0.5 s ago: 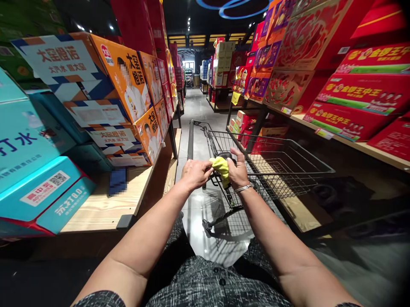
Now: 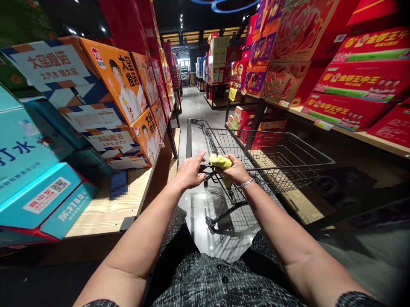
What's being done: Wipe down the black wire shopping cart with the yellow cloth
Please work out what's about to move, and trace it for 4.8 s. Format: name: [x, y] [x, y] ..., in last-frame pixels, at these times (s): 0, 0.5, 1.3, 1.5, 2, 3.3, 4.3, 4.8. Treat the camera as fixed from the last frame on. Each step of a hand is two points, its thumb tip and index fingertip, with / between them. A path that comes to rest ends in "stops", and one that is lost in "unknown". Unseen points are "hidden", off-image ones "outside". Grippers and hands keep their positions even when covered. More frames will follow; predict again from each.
black wire shopping cart: [254, 167] [248, 167] [235, 164] [237, 165] [241, 164] [242, 160] [237, 175] [228, 173]
yellow cloth with dark scrubber: [221, 165] [215, 164] [205, 163] [200, 164] [222, 170] [215, 164] [199, 183] [219, 200]
left hand: [204, 174]/[207, 152] [192, 154]/[195, 148] [193, 152]/[198, 151] [194, 154]/[196, 151] [205, 164]/[203, 165] [195, 160]/[192, 159] [178, 157]/[182, 155] [192, 165]/[187, 163]
right hand: [213, 169]/[220, 162] [193, 176]/[186, 175] [204, 172]/[199, 164] [199, 169]/[193, 163] [220, 171]/[219, 161] [215, 168]/[210, 159] [204, 189]/[195, 189] [216, 208]/[211, 212]

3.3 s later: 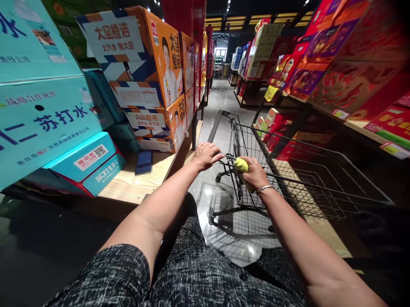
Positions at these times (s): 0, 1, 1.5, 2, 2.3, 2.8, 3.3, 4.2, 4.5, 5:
black wire shopping cart: [279, 169] [268, 183] [258, 179] [262, 179] [260, 183] [256, 181] [256, 182] stops
yellow cloth with dark scrubber: [241, 165] [219, 181] [233, 202] [220, 168] [232, 172] [250, 180] [230, 169] [227, 182] [241, 209] [238, 180]
left hand: [223, 156]/[219, 154] [205, 150]/[209, 148] [217, 161]/[213, 157] [215, 152]/[211, 153] [208, 148]/[205, 149] [207, 157]/[205, 152] [205, 155]/[202, 153] [220, 164]/[215, 163] [225, 163]/[215, 165] [239, 155]/[239, 163]
right hand: [240, 169]/[237, 158] [223, 188]/[214, 184] [229, 209]/[223, 211] [221, 177]/[214, 171] [239, 178]/[228, 171] [250, 185]/[249, 172] [228, 172]/[225, 163] [223, 192]/[216, 190] [234, 213]/[233, 219] [236, 193]/[229, 190]

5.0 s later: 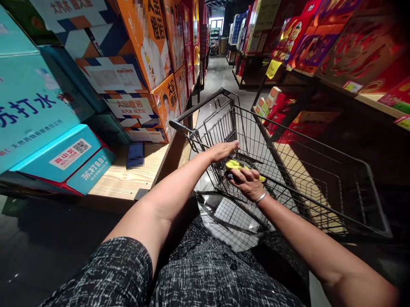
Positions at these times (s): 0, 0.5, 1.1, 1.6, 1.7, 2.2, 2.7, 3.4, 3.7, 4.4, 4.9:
black wire shopping cart: [259, 169] [260, 164] [256, 161] [257, 160] [255, 159] [257, 159] [251, 152] [252, 150] [252, 149] [254, 154] [253, 154]
yellow cloth with dark scrubber: [237, 168] [250, 194] [248, 194] [239, 158] [251, 166] [276, 182] [256, 179] [249, 173] [272, 205] [286, 202] [322, 195]
left hand: [237, 142]/[238, 151] [239, 156]/[234, 159] [225, 149]/[223, 151] [232, 155]/[237, 153] [234, 156]/[236, 156] [245, 172]/[253, 165] [240, 165]/[247, 161] [254, 157]/[249, 161] [255, 157]/[251, 162] [258, 160]/[250, 162] [258, 160]/[250, 162]
right hand: [235, 181]/[228, 179] [241, 201]/[237, 202] [238, 200]/[234, 202] [239, 167]/[231, 159] [253, 177]/[243, 170] [280, 192]/[271, 179] [254, 190]/[248, 187] [242, 183]/[236, 180] [262, 211]/[259, 213] [279, 209]/[268, 207] [311, 198]/[334, 187]

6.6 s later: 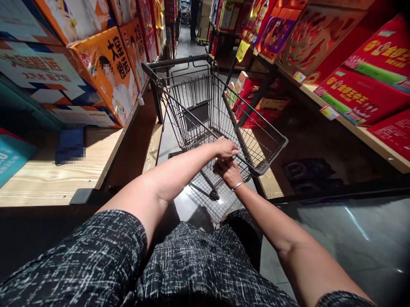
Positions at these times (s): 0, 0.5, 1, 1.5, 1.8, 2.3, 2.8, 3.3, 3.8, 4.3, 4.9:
black wire shopping cart: [213, 125] [207, 125] [201, 123] [202, 124] [200, 123] [202, 125] [202, 124] [196, 127] [192, 123] stops
yellow cloth with dark scrubber: [222, 161] [242, 171] [228, 166] [224, 187] [233, 173] [257, 154] [245, 160] [209, 159] [187, 158] [182, 176] [184, 187]
left hand: [236, 152]/[233, 155] [226, 153]/[233, 154] [218, 149]/[217, 150] [221, 157]/[221, 154] [222, 159]/[222, 155] [237, 176]/[233, 165] [225, 170]/[220, 165] [189, 156]/[188, 160] [180, 150]/[180, 155] [180, 146]/[180, 157] [180, 152]/[182, 154]
right hand: [220, 171]/[214, 168] [242, 180]/[233, 175] [231, 175]/[220, 170] [222, 194]/[215, 191] [233, 180]/[225, 173] [261, 159]/[255, 151] [249, 164]/[245, 158] [203, 168]/[207, 152] [188, 172]/[177, 165] [178, 188]/[175, 188] [185, 196]/[183, 199]

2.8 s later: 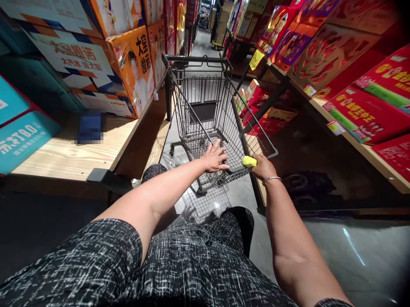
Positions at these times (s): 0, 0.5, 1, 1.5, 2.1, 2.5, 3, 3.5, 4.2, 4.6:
black wire shopping cart: [213, 123] [207, 124] [203, 121] [204, 120] [204, 121] [203, 120] [204, 120] [204, 121] [203, 119] [202, 118]
yellow cloth with dark scrubber: [249, 162] [215, 156] [195, 153] [186, 171] [186, 182] [198, 153] [193, 174] [205, 148] [198, 157] [197, 174]
left hand: [229, 168]/[225, 163] [196, 151]/[194, 155] [188, 145]/[187, 150] [189, 141]/[187, 151] [188, 146]/[189, 149] [185, 145]/[189, 145] [185, 146]/[189, 144] [183, 143]/[188, 140] [190, 142]/[191, 151] [187, 140]/[189, 150]
right hand: [253, 166]/[249, 161] [208, 164]/[214, 150] [194, 167]/[185, 158] [181, 181]/[178, 182] [187, 190]/[184, 193] [193, 164]/[188, 162] [190, 183]/[186, 183] [206, 161]/[199, 150] [195, 168]/[188, 165] [193, 181]/[189, 181]

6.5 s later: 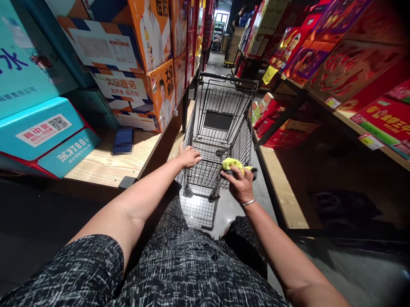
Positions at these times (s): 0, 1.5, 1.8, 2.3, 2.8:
yellow cloth with dark scrubber: [235, 167] [237, 166] [222, 185] [241, 179] [238, 151]
left hand: [202, 158]/[199, 160] [206, 163]/[207, 159] [216, 168]/[223, 161] [234, 175]/[237, 166] [230, 180]/[234, 171]
right hand: [232, 178]/[223, 172] [236, 175]/[229, 170] [223, 192]/[215, 190] [243, 187]/[238, 178] [245, 155]/[236, 149]

